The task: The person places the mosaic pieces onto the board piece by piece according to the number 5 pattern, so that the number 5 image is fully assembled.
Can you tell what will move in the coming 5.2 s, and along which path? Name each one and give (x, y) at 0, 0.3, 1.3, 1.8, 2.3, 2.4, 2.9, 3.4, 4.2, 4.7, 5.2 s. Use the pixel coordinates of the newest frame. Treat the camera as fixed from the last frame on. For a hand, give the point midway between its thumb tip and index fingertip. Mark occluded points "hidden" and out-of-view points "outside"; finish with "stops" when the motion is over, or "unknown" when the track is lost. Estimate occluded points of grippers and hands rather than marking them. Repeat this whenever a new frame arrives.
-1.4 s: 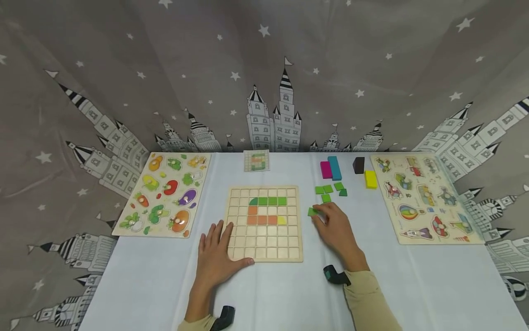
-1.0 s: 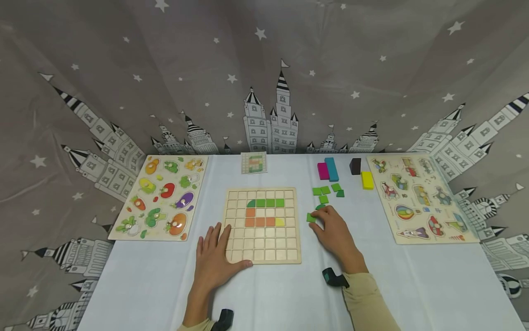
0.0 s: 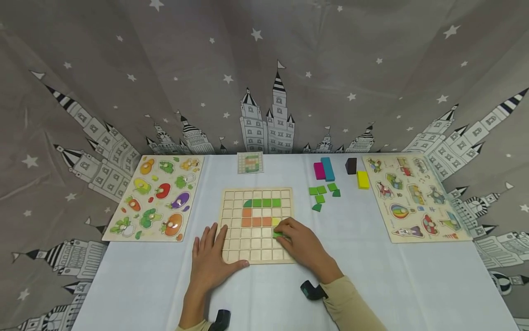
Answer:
light green square tile: (320, 199) (320, 199) (320, 199) (320, 199) (320, 199) (320, 199) (328, 204) (329, 206) (288, 230) (277, 242) (277, 242)
right hand: (265, 235) (263, 234) (264, 233) (267, 234) (299, 216) (306, 209) (320, 207) (318, 207) (277, 232) (266, 245) (266, 246)

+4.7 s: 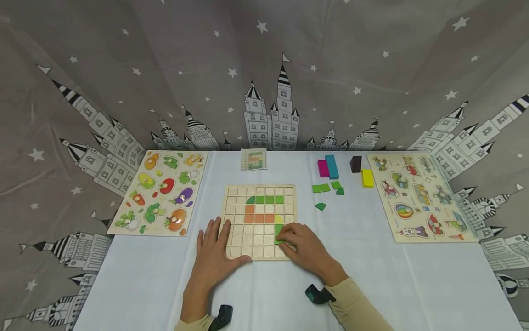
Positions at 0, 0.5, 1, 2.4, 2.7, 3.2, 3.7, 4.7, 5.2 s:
dark green quarter-circle tile: (321, 206) (321, 206) (321, 206) (321, 207) (322, 206) (320, 208) (320, 208) (285, 240) (280, 251)
right hand: (268, 242) (268, 243) (268, 243) (310, 206) (312, 205) (310, 206) (309, 206) (273, 241) (267, 253)

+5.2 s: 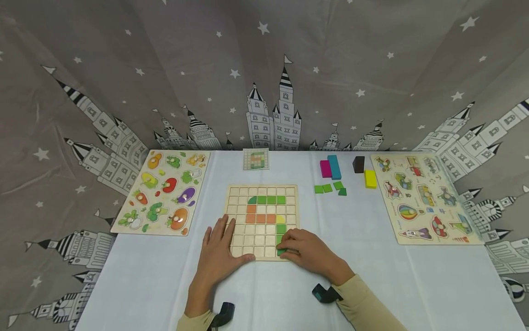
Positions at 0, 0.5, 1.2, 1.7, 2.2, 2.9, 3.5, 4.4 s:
light green square tile: (318, 188) (318, 188) (318, 188) (318, 188) (319, 191) (302, 212) (269, 250) (269, 251)
right hand: (268, 253) (268, 254) (274, 252) (303, 205) (307, 189) (288, 213) (259, 251) (262, 256)

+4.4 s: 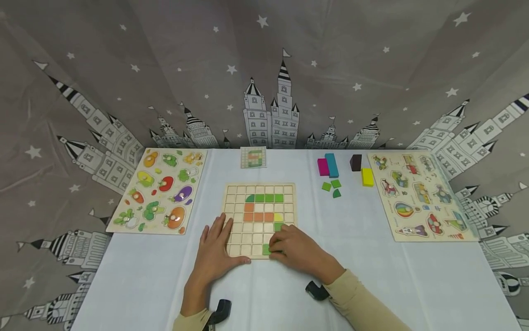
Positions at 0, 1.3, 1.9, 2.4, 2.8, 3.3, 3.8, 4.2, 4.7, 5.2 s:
light green square tile: (326, 187) (325, 188) (296, 211) (257, 249) stops
right hand: (260, 255) (314, 188) (281, 212) (246, 249) (244, 251) (245, 252) (252, 253) (303, 207) (325, 194) (325, 197)

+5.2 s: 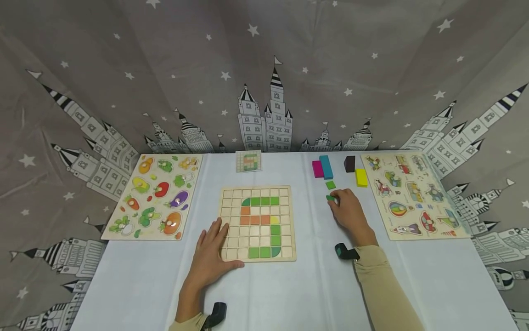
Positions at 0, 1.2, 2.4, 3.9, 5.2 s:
dark green quarter-circle tile: (331, 199) (243, 251) stops
light green square tile: (331, 185) (331, 185) (331, 185) (332, 186) (244, 241)
right hand: (320, 198) (231, 252) (233, 252) (322, 185) (233, 242)

